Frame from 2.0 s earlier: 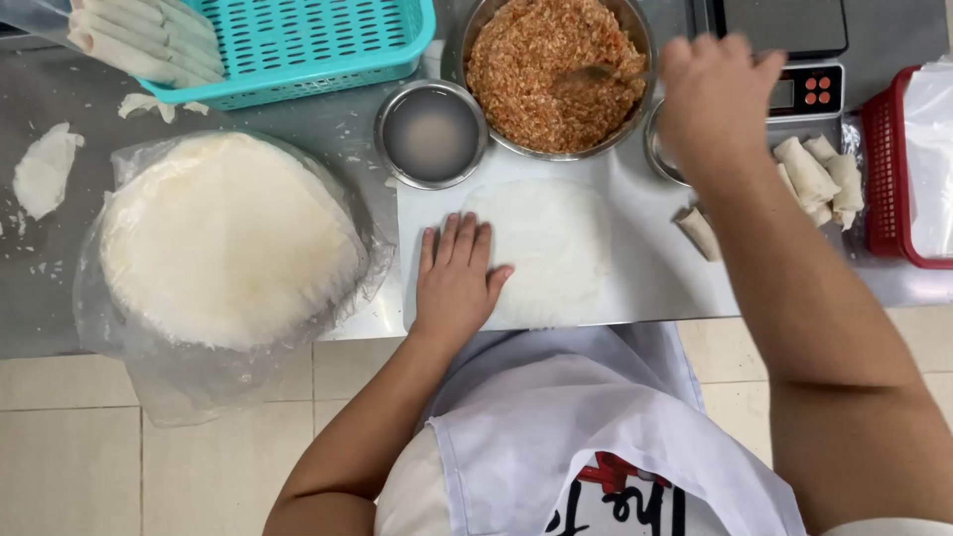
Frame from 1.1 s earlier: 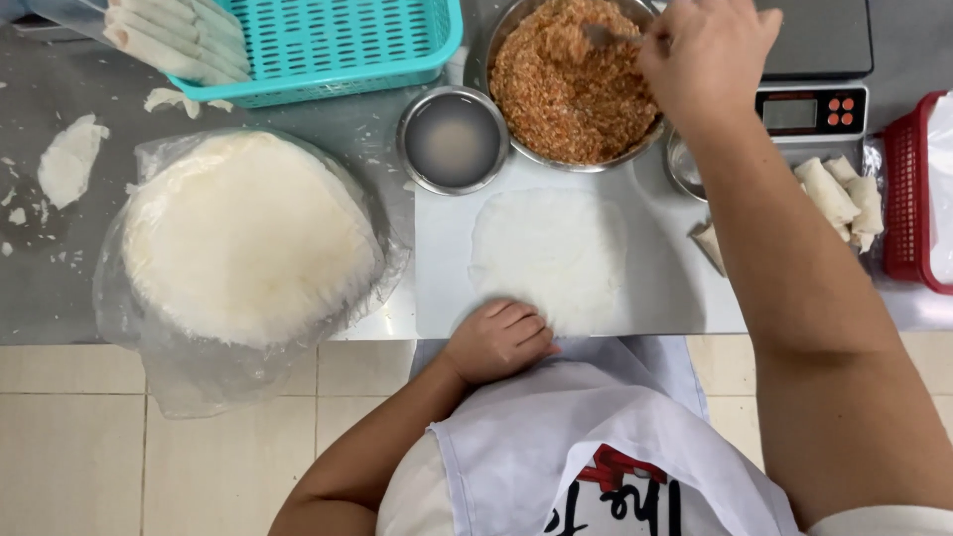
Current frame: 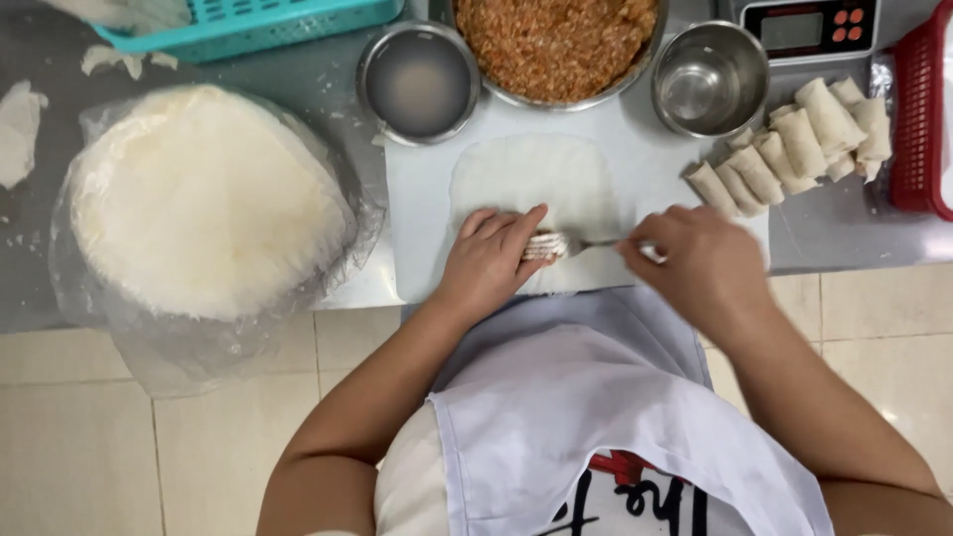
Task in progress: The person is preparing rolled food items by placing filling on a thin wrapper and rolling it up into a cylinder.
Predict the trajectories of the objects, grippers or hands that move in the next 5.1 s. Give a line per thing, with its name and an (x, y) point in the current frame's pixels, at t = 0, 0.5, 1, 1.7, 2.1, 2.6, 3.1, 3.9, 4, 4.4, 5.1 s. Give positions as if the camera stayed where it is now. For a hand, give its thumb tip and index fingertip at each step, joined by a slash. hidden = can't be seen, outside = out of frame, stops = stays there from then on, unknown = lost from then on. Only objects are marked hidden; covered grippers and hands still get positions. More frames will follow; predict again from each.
metal fork: (599, 244) (598, 237) (617, 43) (620, 58) (609, 71) stops
thin spring roll wrapper: (532, 208) (532, 208) (532, 208) (532, 208) (532, 208) (531, 187) (530, 193) (525, 190) (528, 189) (550, 182) (552, 187)
left hand: (545, 264)/(542, 208) (519, 271)/(512, 211) (522, 274)/(514, 219) (517, 276)/(515, 213) (490, 308)/(487, 230) (528, 220)/(530, 171) (519, 252)/(524, 203) (492, 212)/(488, 182) (495, 235)/(490, 184) (525, 235)/(543, 216) (532, 230)/(527, 174)
right hand: (626, 249)/(640, 243) (625, 245)/(637, 242) (663, 70)/(643, 36) (649, 100)/(637, 72) (555, 284)/(564, 279) (539, 201)/(530, 182) (536, 252)/(527, 221) (541, 221)/(527, 214) (525, 226)/(513, 215) (531, 226)/(521, 210) (596, 230)/(589, 223)

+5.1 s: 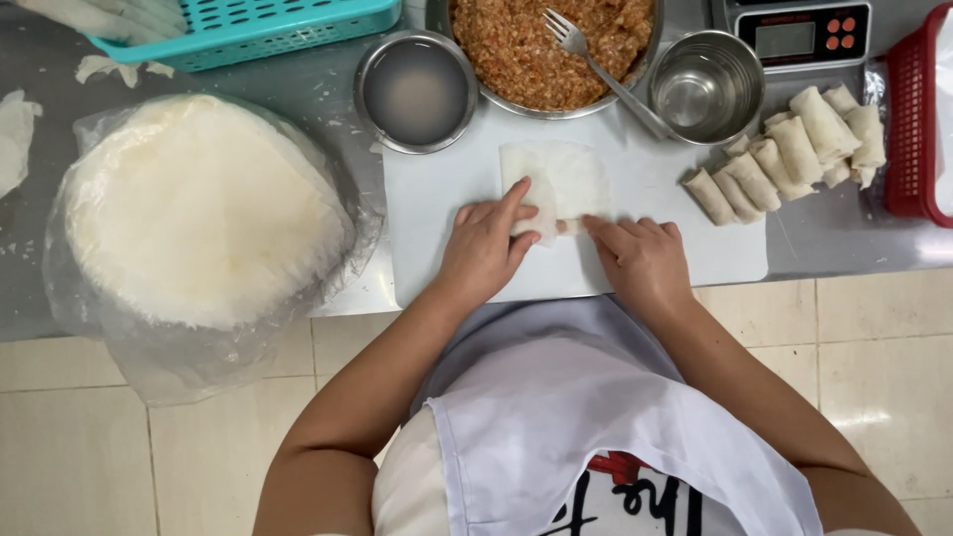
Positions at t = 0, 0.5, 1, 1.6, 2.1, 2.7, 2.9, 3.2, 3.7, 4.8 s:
thin spring roll wrapper: (551, 194) (534, 192) (532, 180) (530, 172) (520, 207) (516, 244) stops
left hand: (531, 236)/(526, 180) (535, 240)/(538, 191) (530, 203)/(524, 199) (540, 203)/(543, 192) (527, 226)/(540, 216) (526, 276)/(527, 260) stops
right hand: (595, 236)/(589, 229) (554, 242)/(547, 214) (564, 196)/(562, 171) (552, 188)/(544, 180) (485, 130)/(473, 122) (538, 239)/(525, 196) (533, 234)/(521, 194) (526, 219)/(516, 185) (536, 122)/(476, 111) (533, 235)/(513, 199)

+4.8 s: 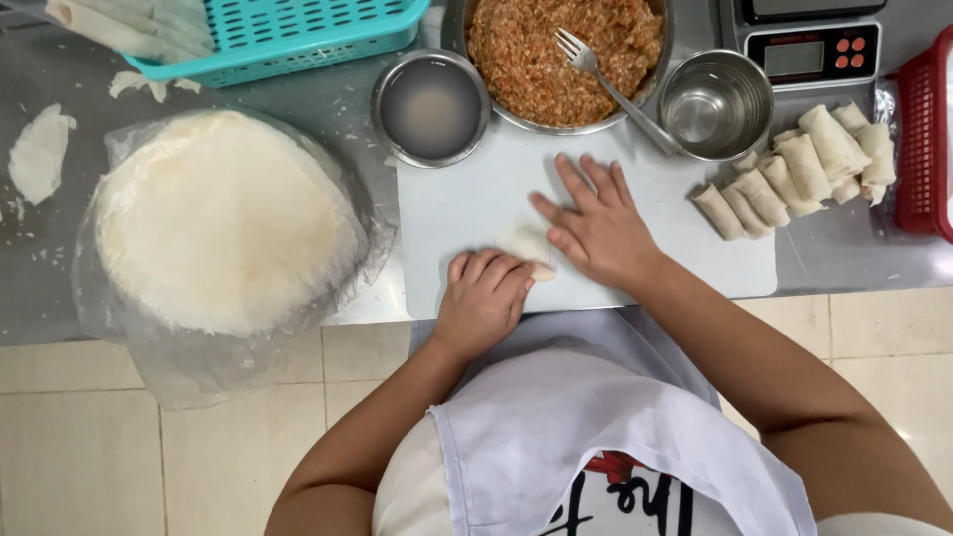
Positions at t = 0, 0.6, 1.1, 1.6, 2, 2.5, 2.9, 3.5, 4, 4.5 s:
thin spring roll wrapper: (527, 253) (524, 261) (526, 256) (529, 250) (529, 243) (523, 230) (524, 218) (859, 166) (784, 183) (784, 183)
left hand: (532, 283)/(529, 272) (530, 281)/(526, 276) (519, 248)/(516, 242) (518, 251)/(508, 237) (516, 247)/(524, 236) (508, 239)/(514, 220) (512, 235)/(512, 199) (535, 292)/(533, 257) (532, 293)/(532, 258) (297, 230)/(290, 226)
right hand: (543, 249)/(523, 213) (524, 253)/(510, 223) (539, 255)/(533, 249) (541, 248)/(542, 240) (538, 257)/(531, 231) (534, 243)/(531, 219) (531, 235)/(530, 205) (842, 189)/(896, 160) (684, 214)/(702, 193) (545, 266)/(540, 257)

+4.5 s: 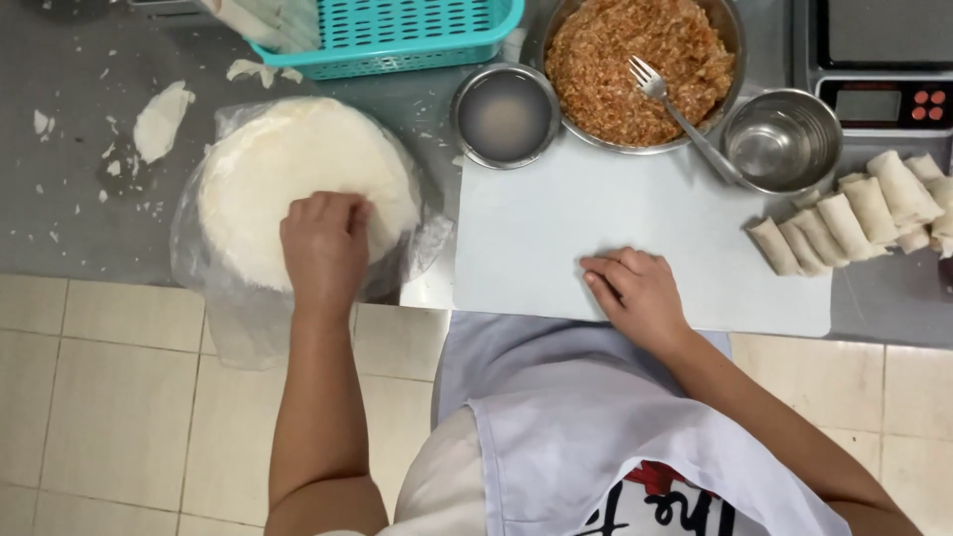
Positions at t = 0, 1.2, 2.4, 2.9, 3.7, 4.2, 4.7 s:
metal fork: (683, 122) (683, 122) (683, 122) (670, 124) (718, 50) (713, 55) (644, 270)
thin spring roll wrapper: (308, 191) (123, 154) (571, 233) stops
portion of orange minced filling: hidden hidden hidden hidden hidden (634, 60) (574, 273)
left hand: (364, 210)/(359, 205) (94, 177)/(81, 168) (571, 305)/(565, 283) (605, 290)/(608, 258) (593, 313)/(583, 294) (592, 326)/(580, 315) (575, 301)/(589, 223)
right hand: (588, 277)/(584, 268) (405, 246)/(383, 209) (686, 212)/(683, 205) (683, 154)/(698, 143) (751, 36)/(758, 48) (721, 58)/(733, 63) (664, 273)/(667, 270)

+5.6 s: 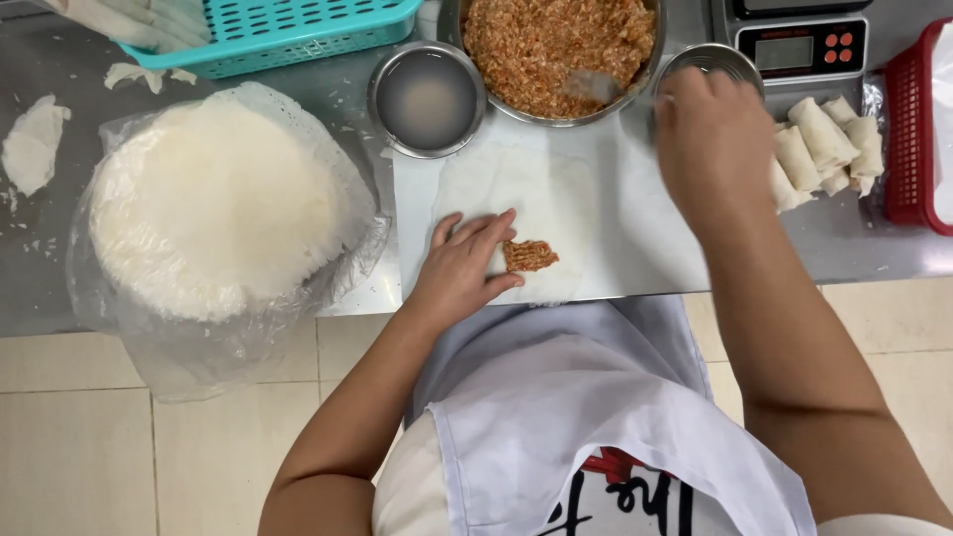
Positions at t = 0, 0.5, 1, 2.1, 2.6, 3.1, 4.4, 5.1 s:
metal fork: (637, 97) (611, 113) stops
thin spring roll wrapper: (515, 220) (515, 220) (516, 195) (515, 200) (518, 191) (525, 186) stops
left hand: (521, 283)/(511, 217) (489, 306)/(483, 248) (515, 222)/(520, 190) (508, 253)/(519, 204) (483, 216)/(474, 184) (476, 231)/(477, 198) (524, 229)/(527, 186) (530, 234)/(530, 206)
right hand: (670, 116)/(672, 103) (550, 291)/(555, 284) (536, 210)/(527, 194) (533, 258)/(525, 224) (552, 219)/(541, 210) (519, 236)/(503, 222) (545, 234)/(535, 217) (546, 226)/(535, 212)

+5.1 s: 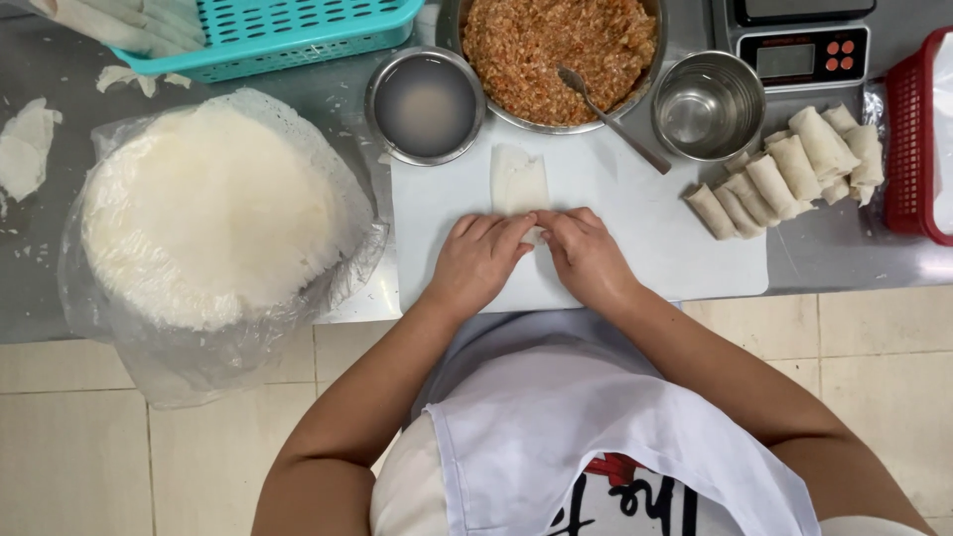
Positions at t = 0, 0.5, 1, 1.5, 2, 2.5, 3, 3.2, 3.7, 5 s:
thin spring roll wrapper: (520, 192) (520, 185) (520, 179) (516, 210) (511, 243) stops
left hand: (529, 244)/(530, 216) (524, 206)/(518, 206) (529, 216)/(533, 207) (513, 208)/(521, 203) (519, 280)/(530, 266) (516, 278)/(527, 263) stops
right hand: (545, 235)/(535, 221) (546, 208)/(544, 200) (542, 212)/(537, 202) (457, 164)/(451, 128) (537, 262)/(530, 233) (538, 272)/(520, 233) (522, 268)/(504, 225) (503, 226)/(491, 185) (528, 242)/(492, 203) (527, 244)/(511, 212)

